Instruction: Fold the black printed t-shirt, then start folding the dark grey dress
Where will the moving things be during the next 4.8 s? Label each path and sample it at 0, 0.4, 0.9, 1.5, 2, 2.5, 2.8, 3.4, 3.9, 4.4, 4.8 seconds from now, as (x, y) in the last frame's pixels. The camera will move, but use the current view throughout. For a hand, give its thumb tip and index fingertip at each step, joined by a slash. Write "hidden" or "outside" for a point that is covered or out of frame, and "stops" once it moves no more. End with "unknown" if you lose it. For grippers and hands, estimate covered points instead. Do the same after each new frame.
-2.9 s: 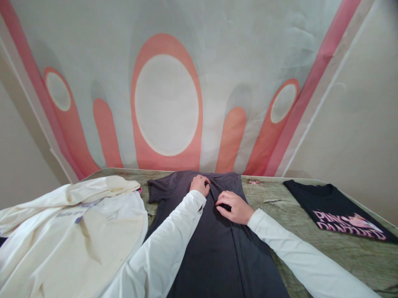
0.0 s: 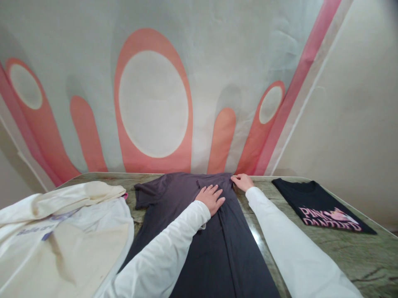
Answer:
dark grey dress: (206, 235) (206, 236) (205, 237) (205, 236) (205, 237) (204, 236) (202, 238) stops
left hand: (224, 199)/(224, 191) (224, 198)/(223, 190) (221, 196)/(220, 189) (220, 195)/(218, 189) (220, 195)/(218, 189) (218, 191)/(216, 187) (212, 205)/(212, 198) (209, 200)/(211, 197) (212, 201)/(217, 201) (212, 202)/(223, 200) (225, 205)/(228, 200)
right hand: (232, 178)/(235, 182) (232, 181)/(234, 186) (232, 183)/(235, 188) (236, 189)/(240, 196) (233, 192)/(238, 197) (244, 182)/(242, 187) (234, 190)/(234, 189) (221, 221)/(227, 226) (224, 223)/(229, 228) (224, 225)/(228, 228) (240, 232)/(237, 229)

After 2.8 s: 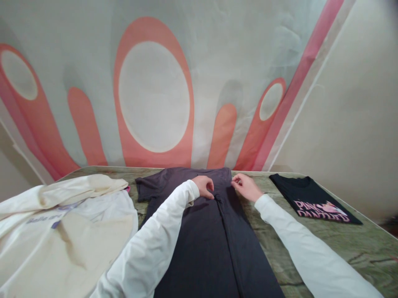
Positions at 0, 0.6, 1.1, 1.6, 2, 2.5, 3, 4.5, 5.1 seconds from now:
dark grey dress: (203, 228) (202, 230) (202, 230) (202, 231) (203, 230) (204, 232) (205, 242) (202, 241) (197, 233)
left hand: (213, 197)/(212, 191) (209, 193)/(211, 191) (212, 194)/(217, 194) (212, 195)/(223, 193) (224, 198)/(228, 193) (231, 194)/(233, 187) (219, 198)/(222, 188) (230, 184)/(242, 187) (234, 189)/(248, 193)
right hand: (233, 183)/(233, 183) (221, 212)/(227, 217) (224, 214)/(229, 218) (224, 216)/(228, 219) (239, 221)/(236, 219) (249, 244)/(241, 218) (269, 260)/(265, 255) outside (249, 194)/(240, 190)

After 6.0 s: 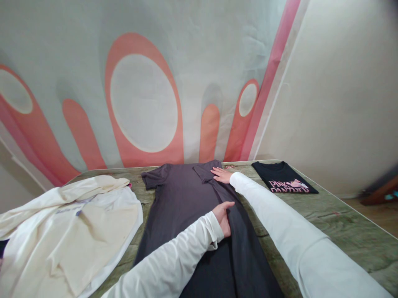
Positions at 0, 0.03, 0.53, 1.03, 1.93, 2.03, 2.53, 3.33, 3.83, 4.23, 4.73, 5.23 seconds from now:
dark grey dress: (194, 213) (194, 213) (192, 218) (193, 218) (193, 212) (193, 212) (194, 216) (198, 223) (198, 222) (199, 222) (200, 223) (201, 228)
left hand: (235, 205)/(243, 210) (236, 207)/(244, 213) (258, 256)/(253, 255) outside (231, 232)/(234, 226) (230, 231)/(232, 214) (233, 255)/(235, 225) (209, 183)/(212, 180) (206, 180)/(208, 179) (205, 181)/(207, 180) (222, 195)/(221, 190) (235, 203)/(234, 192)

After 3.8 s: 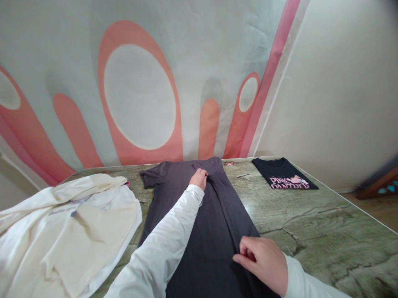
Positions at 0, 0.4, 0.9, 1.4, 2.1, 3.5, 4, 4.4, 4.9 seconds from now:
dark grey dress: (199, 220) (200, 220) (200, 221) (201, 226) (203, 227) (199, 213) (197, 214) (197, 215) (201, 208)
left hand: (206, 177)/(208, 176) (205, 178)/(207, 177) (223, 193)/(221, 187) (236, 201)/(234, 189) unknown
right hand: (237, 255)/(246, 260) (233, 258)/(242, 261) (250, 215)/(248, 207) (251, 223)/(248, 216) (267, 244)/(259, 226) (300, 266)/(297, 267) (304, 284)/(298, 281) (242, 200)/(235, 193) (233, 197)/(230, 185)

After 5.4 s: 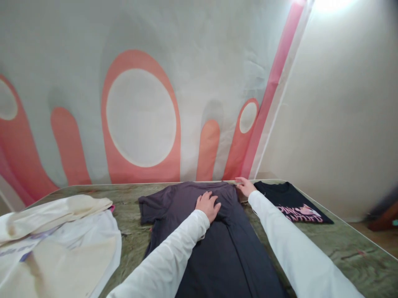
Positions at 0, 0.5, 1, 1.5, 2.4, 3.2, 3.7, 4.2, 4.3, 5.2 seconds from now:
left hand: (220, 204)/(218, 198) (213, 203)/(210, 196) (213, 202)/(211, 192) (211, 202)/(209, 191) (223, 205)/(219, 209) (210, 199)/(208, 195) (217, 203)/(214, 197) stops
right hand: (238, 185)/(234, 179) (233, 186)/(231, 180) (236, 184)/(234, 180) (235, 184)/(234, 183) (232, 185)/(230, 184) (230, 192)/(230, 186) (234, 183)/(232, 183) (230, 184)/(229, 185) (231, 184)/(230, 185) (236, 185)/(234, 185)

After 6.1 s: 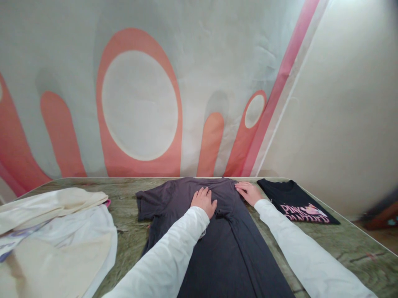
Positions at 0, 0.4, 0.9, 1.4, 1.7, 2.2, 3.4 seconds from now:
dark grey dress: (210, 237) (209, 238) (207, 240) (208, 241) (208, 241) (208, 240) (197, 241)
left hand: (216, 201)/(212, 192) (210, 197)/(209, 189) (221, 199)/(219, 196) (223, 214)/(228, 212) (229, 219)/(224, 214) (225, 210)/(218, 196) (152, 196)/(147, 193)
right hand: (239, 189)/(234, 187) (237, 188)/(233, 187) (229, 195)/(226, 187) (236, 192)/(232, 185) (235, 192)/(230, 186) (232, 191)/(233, 183) (223, 205)/(220, 195)

